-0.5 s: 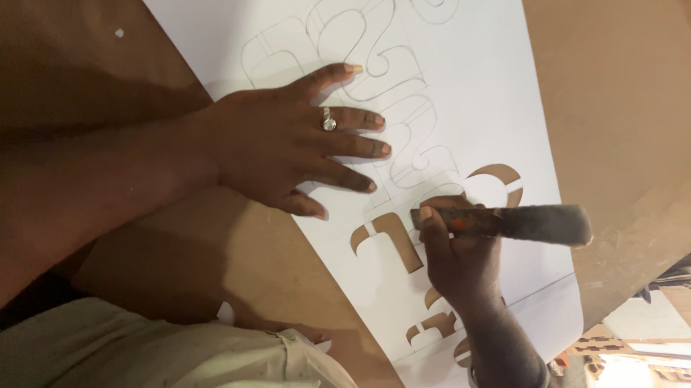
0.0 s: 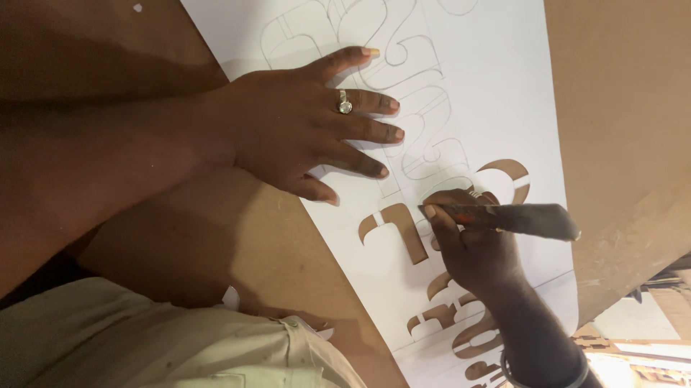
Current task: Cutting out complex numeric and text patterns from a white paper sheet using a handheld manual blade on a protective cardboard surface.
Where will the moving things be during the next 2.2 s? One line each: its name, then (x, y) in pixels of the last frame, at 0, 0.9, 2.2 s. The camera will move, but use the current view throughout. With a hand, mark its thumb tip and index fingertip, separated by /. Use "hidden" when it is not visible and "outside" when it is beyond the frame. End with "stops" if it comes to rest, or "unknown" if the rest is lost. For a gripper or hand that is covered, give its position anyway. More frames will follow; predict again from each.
dark handheld cutting blade: (501, 219) (501, 224) (516, 235)
right hand: (431, 210)/(427, 211) (443, 221)/(437, 212) (442, 217)/(437, 213)

